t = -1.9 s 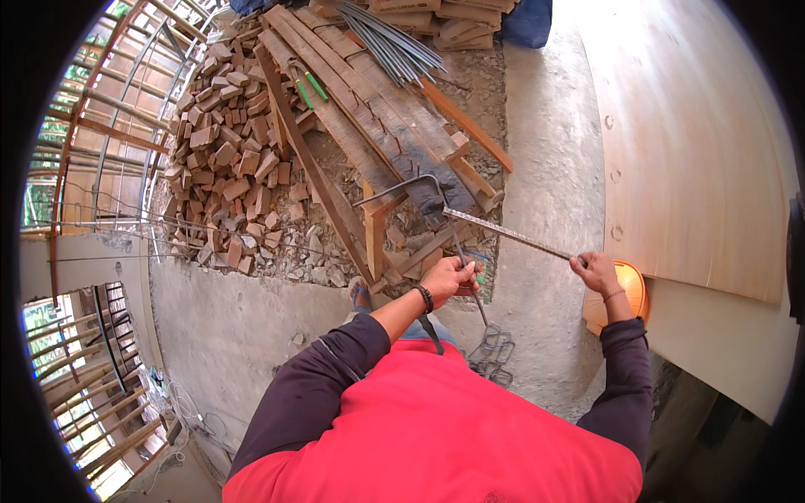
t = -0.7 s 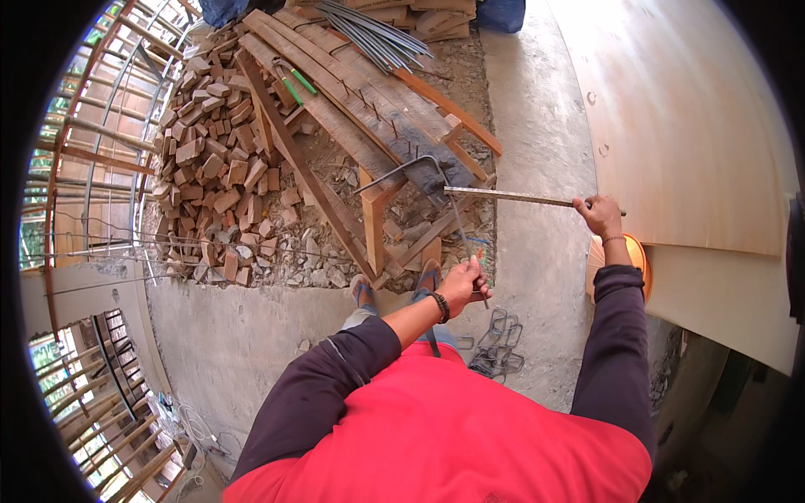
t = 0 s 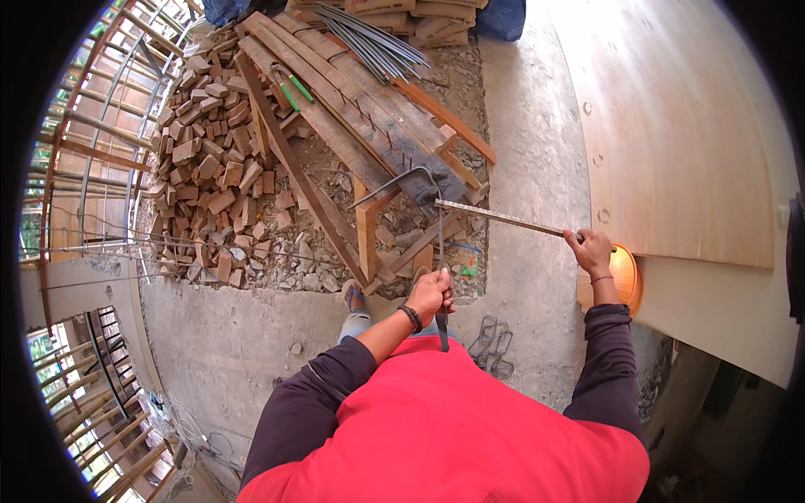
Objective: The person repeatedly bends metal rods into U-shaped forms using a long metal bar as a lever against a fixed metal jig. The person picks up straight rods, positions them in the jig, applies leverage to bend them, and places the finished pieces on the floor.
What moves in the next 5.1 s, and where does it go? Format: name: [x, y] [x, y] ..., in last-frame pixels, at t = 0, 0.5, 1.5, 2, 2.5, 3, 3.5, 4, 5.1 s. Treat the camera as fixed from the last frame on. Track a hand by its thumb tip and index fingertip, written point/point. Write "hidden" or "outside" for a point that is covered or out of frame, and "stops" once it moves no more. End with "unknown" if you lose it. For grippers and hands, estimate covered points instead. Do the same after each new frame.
long ribbed metal lever bar: [518, 223] [516, 224] [515, 241] [487, 284] [478, 269] [457, 280] [449, 284] [453, 284] [499, 265]
thin gray metal rod: [426, 171] [426, 171] [432, 173] [433, 175] [434, 176] [435, 175] [436, 173] [439, 169] [414, 137]
left hand: [447, 268]/[448, 287] [441, 270]/[441, 289] [436, 267]/[433, 283] [400, 249]/[388, 261] [398, 253]/[390, 264] [386, 237]/[377, 248] [382, 227]/[372, 238] [392, 181]/[388, 179] [395, 174]/[400, 180]
right hand: [564, 232]/[582, 246] [562, 231]/[578, 243] [554, 264]/[568, 282] [502, 320]/[508, 346] [503, 322]/[511, 348] [468, 338]/[470, 361] [447, 347]/[449, 363] [451, 341]/[456, 359] [483, 329]/[480, 344]

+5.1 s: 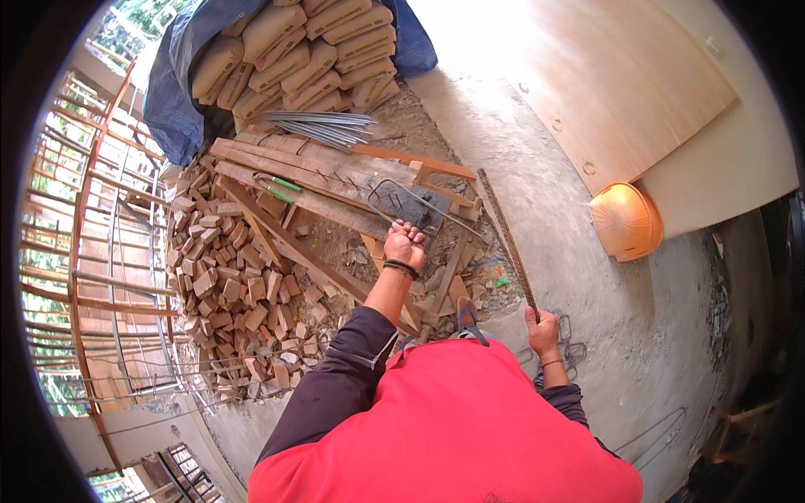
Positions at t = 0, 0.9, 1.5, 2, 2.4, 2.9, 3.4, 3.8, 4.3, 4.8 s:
long ribbed metal lever bar: [512, 248] [509, 239] [511, 213] [500, 193] [508, 197] [513, 200] [506, 260] [504, 266] [501, 262] [491, 281]
left hand: [392, 219]/[399, 222] [369, 200]/[372, 216] [372, 199]/[375, 217] [373, 200]/[375, 219] [373, 200]/[375, 218] [370, 199]/[370, 217] [373, 195]/[371, 211] stops
right hand: [526, 307]/[533, 323] [553, 271]/[567, 281] [558, 200]/[577, 200] [533, 162]/[553, 158] [543, 174]/[563, 171] [549, 183]/[567, 182] [545, 283]/[563, 298] [539, 290]/[556, 306] [544, 291]/[567, 309] [518, 317]/[536, 339]

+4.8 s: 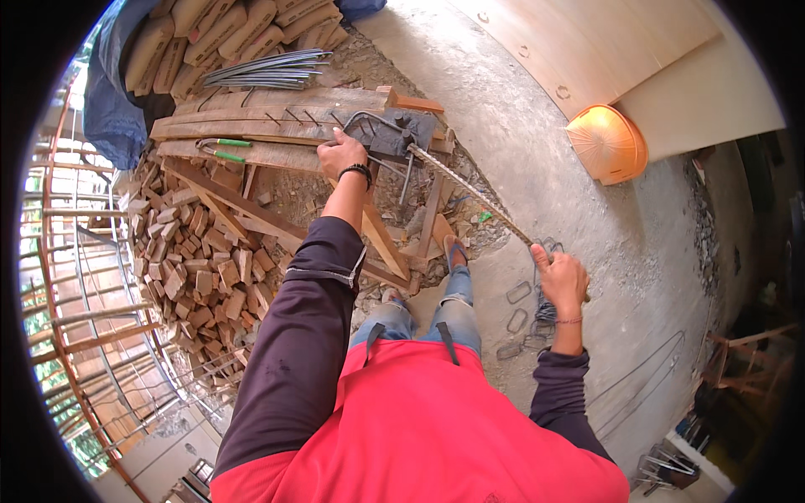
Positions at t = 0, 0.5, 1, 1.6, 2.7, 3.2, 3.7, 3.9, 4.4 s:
long ribbed metal lever bar: [493, 209] [473, 229] [463, 231] [471, 226] [481, 223] [528, 195] [515, 172] [511, 164] [506, 152]
thin gray metal rod: [370, 117] [369, 116] [367, 119] [370, 124] [373, 127] [377, 136] [387, 161] stops
left hand: [338, 129]/[338, 146] [339, 128]/[337, 147] [339, 132]/[342, 150] [340, 137]/[344, 155] [342, 130]/[348, 138] [338, 158]/[346, 161] [363, 201]/[371, 198] [363, 202]/[368, 199] [357, 203]/[365, 199]
right hand: [533, 247]/[553, 269] [509, 294]/[521, 305] [503, 306]/[508, 326] [513, 293]/[522, 312] [512, 300]/[521, 311] [536, 271]/[539, 290] [546, 247]/[552, 265] [549, 242]/[557, 259] [556, 223]/[566, 235]

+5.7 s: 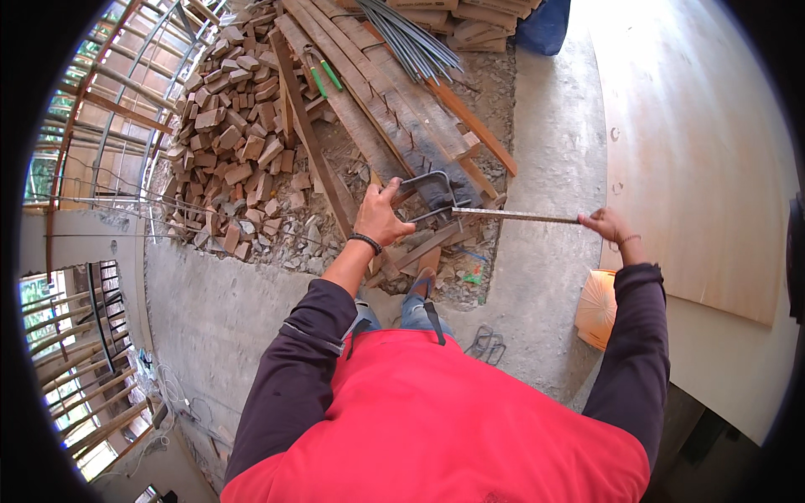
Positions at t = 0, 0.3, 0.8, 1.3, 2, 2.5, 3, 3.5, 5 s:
long ribbed metal lever bar: [526, 215] [528, 222] [538, 230] [498, 286] [470, 289] [449, 297] [438, 289] [497, 280] [503, 275]
thin gray metal rod: [425, 192] [425, 192] [428, 190] [435, 186] [438, 186] [437, 187] [434, 188] [438, 186] [418, 168]
left hand: [410, 226]/[394, 181] [411, 226]/[394, 181] [411, 221]/[398, 178] [416, 215]/[403, 172] [419, 217]/[405, 175] [417, 219]/[404, 175] [416, 221]/[408, 177] [417, 221]/[405, 185] [395, 139]/[381, 144]
right hand: [578, 217]/[593, 227] [580, 227]/[596, 240] [577, 242]/[595, 253] [514, 328]/[524, 354] [473, 347]/[476, 366] [447, 360]/[440, 379] [427, 355]/[427, 372] [465, 345]/[453, 358] [494, 340]/[493, 353]

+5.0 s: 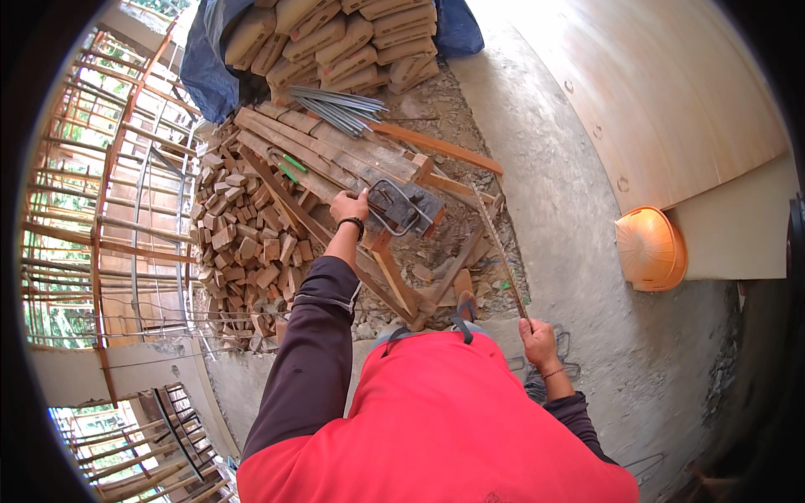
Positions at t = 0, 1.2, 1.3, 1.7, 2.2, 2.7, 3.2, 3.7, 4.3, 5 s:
long ribbed metal lever bar: [502, 258] [507, 238] [507, 231] [504, 202] [514, 198] [520, 215] [480, 287] [468, 288] [448, 304] [492, 301]
left hand: [364, 190]/[356, 200] [372, 194]/[375, 212] [373, 194]/[375, 211] [372, 194]/[373, 211] [373, 194]/[371, 209] [372, 192]/[370, 207] [374, 191]/[372, 201] [375, 192]/[370, 197] [372, 192]/[369, 200] [373, 187]/[377, 192]
right hand: [519, 319]/[528, 334] [564, 250]/[584, 257] [565, 237]/[585, 242] [545, 173]/[566, 174] [553, 174]/[577, 174] [562, 205]/[585, 210] [504, 328]/[516, 352] [487, 338]/[497, 358] [457, 361]/[459, 385] [478, 365]/[484, 381]

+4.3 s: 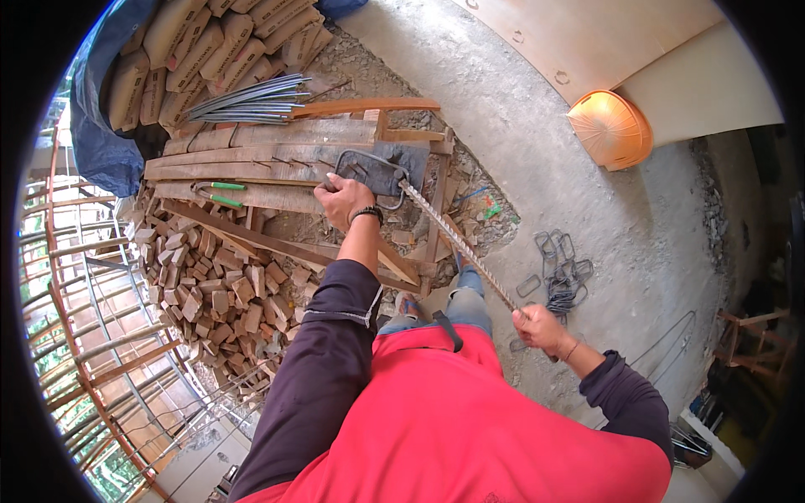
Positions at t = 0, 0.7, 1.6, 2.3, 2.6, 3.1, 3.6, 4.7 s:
long ribbed metal lever bar: [472, 258] [513, 235] hidden [563, 344] [565, 314] [561, 233] hidden [530, 111]
thin gray metal rod: [371, 177] [370, 167] [582, 289] hidden hidden hidden hidden hidden
thin gray metal rod: hidden hidden hidden hidden hidden hidden [241, 98] [381, 105]
left hand: [331, 175]/[331, 186] [331, 168]/[337, 172] [559, 279]/[549, 271] [448, 308]/[440, 316] [470, 292]/[460, 293] [399, 130]/[402, 130] [284, 86]/[279, 105] [475, 105]/[450, 107]
right hand: [512, 312]/[523, 335] [529, 306]/[538, 318] [510, 400]/[500, 414] [557, 364]/[552, 377] [566, 333]/[563, 348] [570, 262]/[570, 269] [574, 196]/[582, 204] [553, 124]/[564, 126]

